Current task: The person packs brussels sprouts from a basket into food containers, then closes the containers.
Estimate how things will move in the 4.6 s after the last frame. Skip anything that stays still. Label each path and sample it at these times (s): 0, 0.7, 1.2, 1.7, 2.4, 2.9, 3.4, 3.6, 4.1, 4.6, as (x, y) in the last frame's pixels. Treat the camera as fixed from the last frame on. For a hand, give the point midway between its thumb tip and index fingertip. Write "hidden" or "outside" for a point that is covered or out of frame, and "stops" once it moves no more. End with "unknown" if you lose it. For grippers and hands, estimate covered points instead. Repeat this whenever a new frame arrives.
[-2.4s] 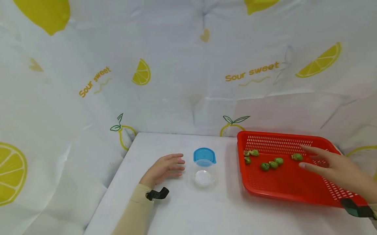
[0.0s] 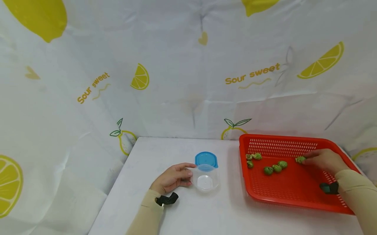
green brussels sprout: hidden hidden (298, 156) (287, 151) (236, 152) (209, 167) (203, 172) (201, 173) (200, 175) (198, 181)

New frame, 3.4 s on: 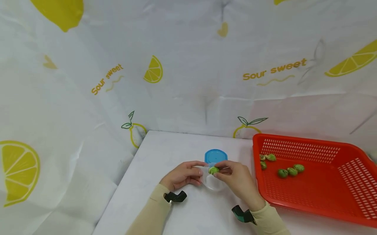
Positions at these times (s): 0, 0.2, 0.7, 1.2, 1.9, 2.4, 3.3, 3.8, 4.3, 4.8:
green brussels sprout: (214, 170) (212, 172) (211, 174) (209, 179) (216, 186) stops
right hand: (220, 172) (217, 173) (215, 176) (215, 175) (237, 167) (274, 152) (304, 165) stops

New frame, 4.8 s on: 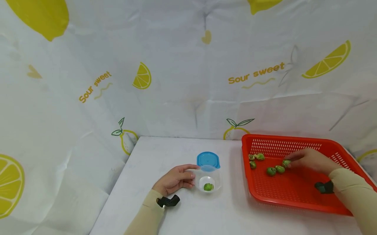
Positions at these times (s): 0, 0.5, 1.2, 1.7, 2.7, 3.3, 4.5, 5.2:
green brussels sprout: (286, 163) (283, 155) (248, 156) (221, 165) (203, 175) (202, 177) stops
right hand: (292, 163) (288, 157) (252, 157) (225, 166) (207, 176) (206, 178) (218, 171) (271, 151)

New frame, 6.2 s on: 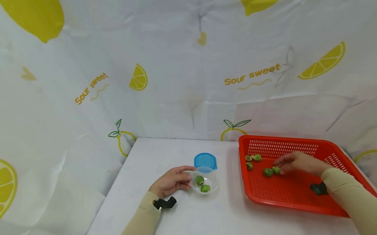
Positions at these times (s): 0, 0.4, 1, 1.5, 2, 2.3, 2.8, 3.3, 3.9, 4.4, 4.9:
green brussels sprout: (276, 170) (276, 170) (276, 169) (277, 160) (267, 158) (256, 157) (225, 161) (207, 173) stops
right hand: (282, 168) (282, 169) (282, 169) (282, 161) (271, 160) (260, 159) (229, 163) (212, 174) stops

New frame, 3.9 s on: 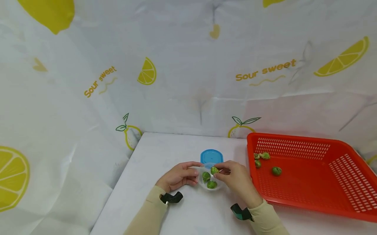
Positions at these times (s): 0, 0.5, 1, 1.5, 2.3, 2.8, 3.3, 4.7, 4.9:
green brussels sprout: (214, 171) (215, 170) (214, 171) (214, 174) (216, 180) stops
right hand: (219, 173) (219, 173) (219, 173) (220, 172) (235, 159) (274, 148) (283, 162) (284, 170) (283, 171)

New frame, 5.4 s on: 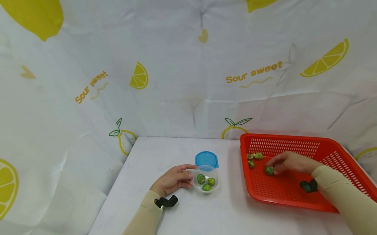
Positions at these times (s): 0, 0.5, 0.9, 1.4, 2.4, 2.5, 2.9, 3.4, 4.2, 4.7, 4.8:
dark green brussels sprout: (269, 170) (270, 170) (273, 163) (273, 160) (219, 166) (213, 169) (204, 177) (202, 181) (199, 182) stops
right hand: (275, 170) (276, 170) (279, 164) (277, 161) (225, 167) (219, 170) (209, 178) (208, 180) (206, 182) (208, 179) (210, 175)

